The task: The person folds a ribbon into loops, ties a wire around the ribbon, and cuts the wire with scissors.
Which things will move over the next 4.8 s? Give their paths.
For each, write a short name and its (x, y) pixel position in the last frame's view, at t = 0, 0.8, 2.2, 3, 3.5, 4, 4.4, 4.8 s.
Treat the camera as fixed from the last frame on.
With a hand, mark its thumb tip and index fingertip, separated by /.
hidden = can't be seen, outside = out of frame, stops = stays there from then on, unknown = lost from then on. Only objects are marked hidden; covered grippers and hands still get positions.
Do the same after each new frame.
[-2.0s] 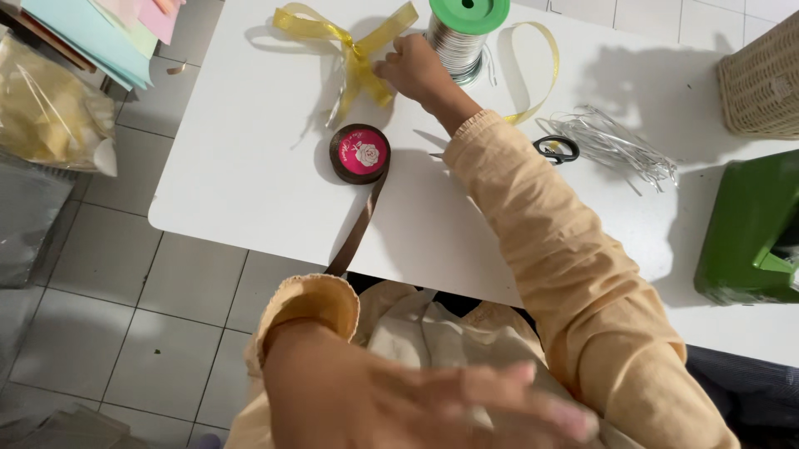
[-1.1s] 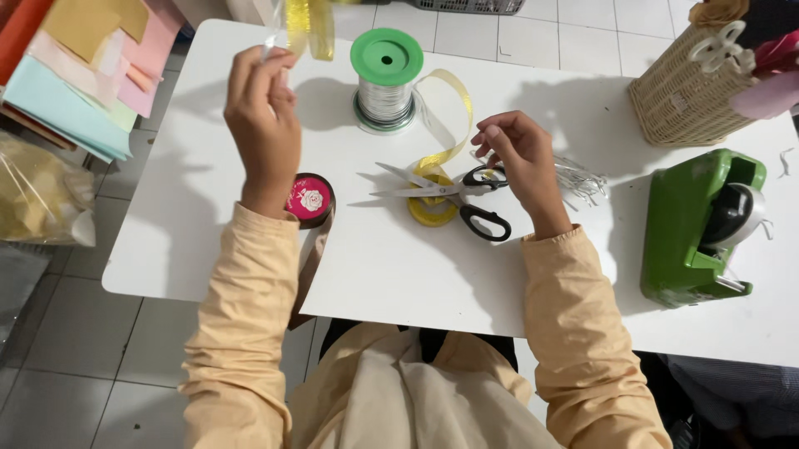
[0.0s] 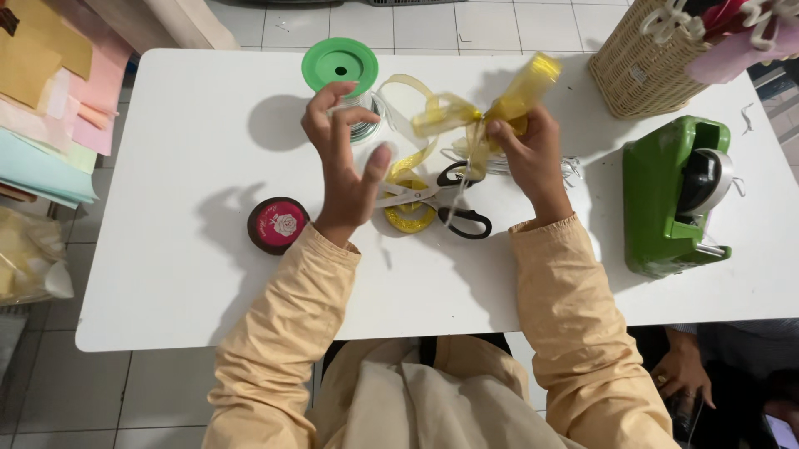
yellow ribbon bow: (481, 117) (373, 130) (391, 146) (396, 144) (399, 153) (385, 143) (292, 111) (240, 147)
left hand: (391, 151)/(377, 125) (373, 128)/(365, 130) (397, 138)/(382, 127) (391, 138)/(392, 141) (369, 132)/(374, 132) (384, 148)/(378, 152) (260, 114)/(271, 90) (235, 143)/(229, 137)
right hand: (489, 123)/(493, 114) (424, 173)/(412, 156) (432, 164)/(428, 170) (425, 174)/(439, 164) (427, 163)/(422, 173) (438, 160)/(440, 154) (427, 171)/(425, 168) (440, 237)/(434, 182)

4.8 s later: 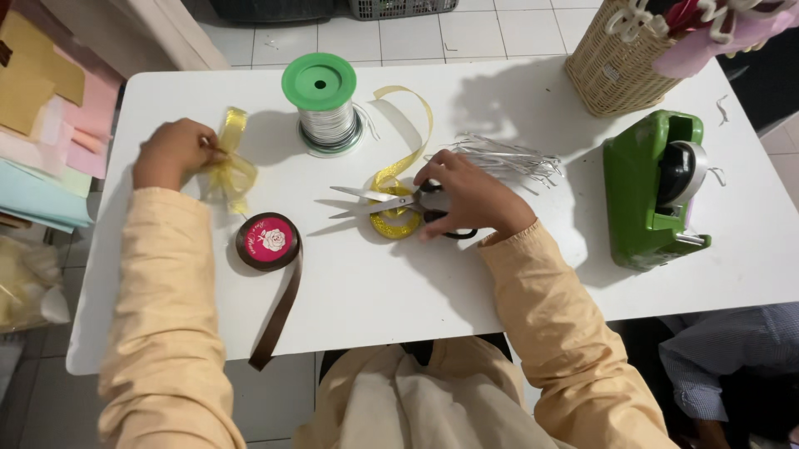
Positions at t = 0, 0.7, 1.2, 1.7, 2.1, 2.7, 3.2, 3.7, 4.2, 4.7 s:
yellow ribbon bow: (227, 162) (217, 146) stops
black-handled scissors: (412, 201) (446, 206) (458, 243) stops
long sheer yellow ribbon from a roll: (422, 137) (422, 137) (385, 110) (443, 70) (541, 38) (497, 62) (516, 56) (403, 21) (484, 59) (466, 54)
left hand: (223, 159)/(217, 153) (372, 161)/(378, 156) (398, 95)/(389, 90) (433, 49)/(399, 11) (406, 82)/(382, 31) (468, 86)/(440, 32) (386, 115)/(428, 118) (357, 56)/(404, 34) (417, 116)/(463, 83) (381, 55)/(419, 4)
right hand: (426, 240)/(418, 186) (481, 251)/(467, 196) (476, 216)/(468, 155) (481, 73)/(474, 60) outside (477, 73)/(522, 26) (492, 40)/(560, 34) (563, 145)/(543, 78) (515, 66)/(532, 74) (524, 134)/(518, 131)

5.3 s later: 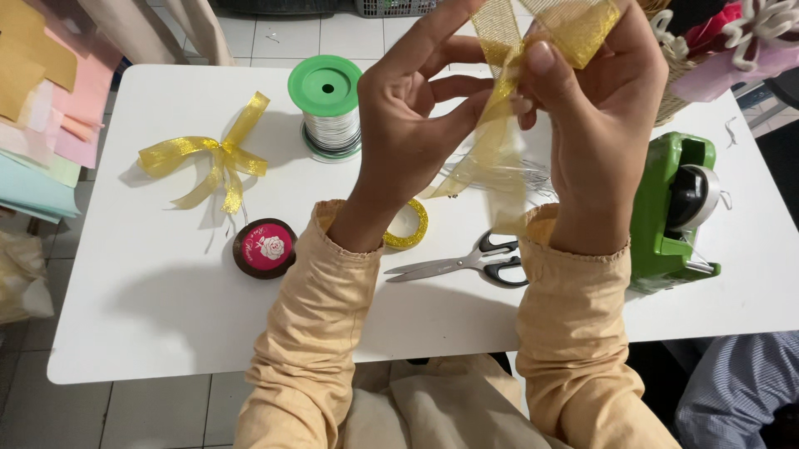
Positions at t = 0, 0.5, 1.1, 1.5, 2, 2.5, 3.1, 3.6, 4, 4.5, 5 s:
long sheer yellow ribbon from a roll: (514, 62) (544, 7) (584, 30) (565, 56) (517, 45) (492, 53) (537, 49) (480, 67) (456, 46) (530, 89) (544, 128)
left hand: (503, 92)/(480, 1) (512, 100)/outside (462, 85)/outside (497, 96)/outside (483, 56)/outside (494, 76)/outside (387, 5)/(498, 11) (486, 69)/(490, 49) (447, 52)/(456, 25) (515, 79)/(537, 80) (551, 140)/(558, 141)
right hand: (533, 41)/(553, 43) (555, 27)/(610, 51) (545, 74)/(568, 31) (516, 94)/(551, 81) (546, 39)/(583, 38) (490, 74)/(517, 49) (561, 34)/(603, 38) (505, 67)/(556, 42) (607, 198)/(584, 161) (704, 27)/(648, 76) outside

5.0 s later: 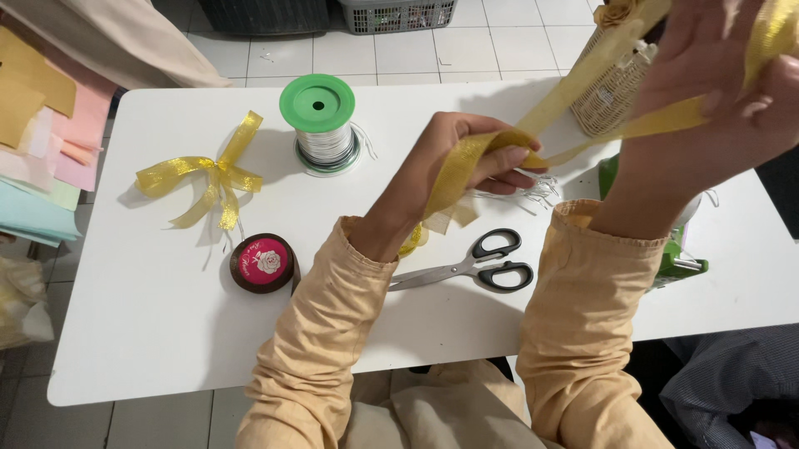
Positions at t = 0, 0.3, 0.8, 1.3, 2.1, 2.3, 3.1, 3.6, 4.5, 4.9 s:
long sheer yellow ribbon from a roll: (524, 140) (525, 130) (487, 110) (490, 97) (489, 70) (492, 73) (489, 106) (521, 136) (485, 75) (489, 78)
left hand: (531, 152)/(538, 151) (524, 132)/(522, 126) (485, 119)/(475, 108) (452, 78)/(487, 87) (480, 90)/(489, 70) (486, 93)/(493, 68) (484, 104)/(493, 94) (519, 136)/(519, 142) (471, 80)/(476, 67) (482, 95)/(485, 66)
right hand: (773, 62)/outside outside/(790, 100) (700, 48)/(657, 6) (486, 88)/(548, 58) (482, 84)/(544, 50) (487, 84)/(555, 42) (725, 24)/(680, 61) outside (537, 82)/(531, 85) (492, 71)/(524, 81)

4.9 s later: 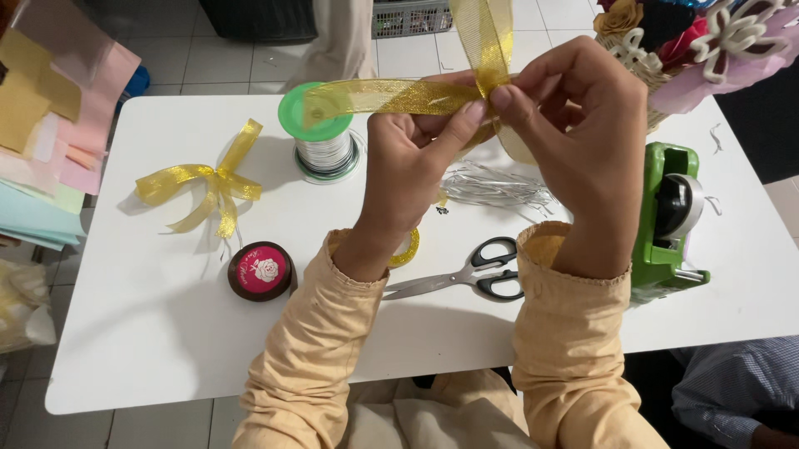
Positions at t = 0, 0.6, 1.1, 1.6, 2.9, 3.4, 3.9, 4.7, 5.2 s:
long sheer yellow ribbon from a roll: (487, 92) (486, 105) (470, 117) (502, 112) (491, 119) (488, 136) (490, 129) (480, 96) (449, 85)
left hand: (480, 110)/(484, 80) (474, 103)/(478, 85) (466, 103)/(476, 95) (468, 114)/(484, 121) (483, 124)/(496, 112) (484, 122)/(500, 121) (485, 121)/(490, 115) (470, 104)/(473, 84) (436, 80)/(445, 69)

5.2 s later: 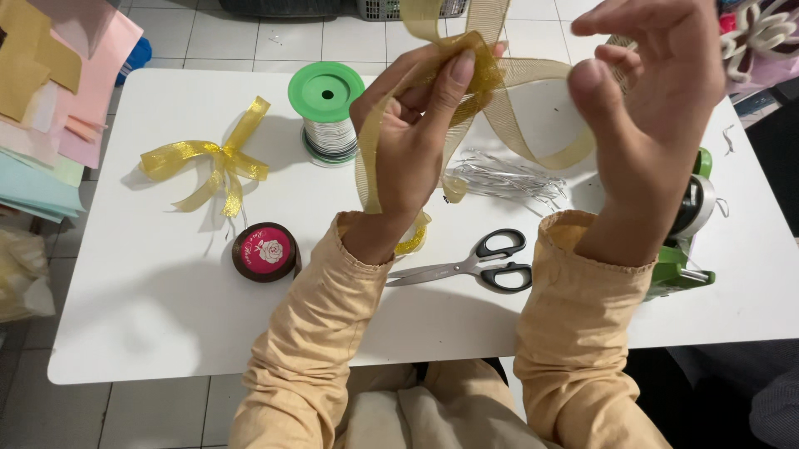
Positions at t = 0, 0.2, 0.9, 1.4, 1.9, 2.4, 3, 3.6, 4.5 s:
long sheer yellow ribbon from a roll: (481, 69) (499, 80) (505, 91) (519, 94) (517, 95) (521, 98) (357, 39) (329, 47) (484, 92)
left hand: (468, 62)/(477, 51) (487, 78)/(492, 63) (499, 89)/(483, 85) (448, 64)/(501, 77) (511, 102)/(519, 83) (513, 103)/(518, 92) (343, 26)/(336, 15) (325, 16)/(319, 44) (493, 83)/(499, 76)
right hand: (575, 62)/(611, 25) (504, 81)/(545, 60) (500, 91)/(540, 71) (516, 91)/(551, 70) (512, 95)/(545, 81) (517, 95)/(547, 81) (392, 193)/(395, 132) (531, 193)/(521, 196) (530, 135)/(544, 144)

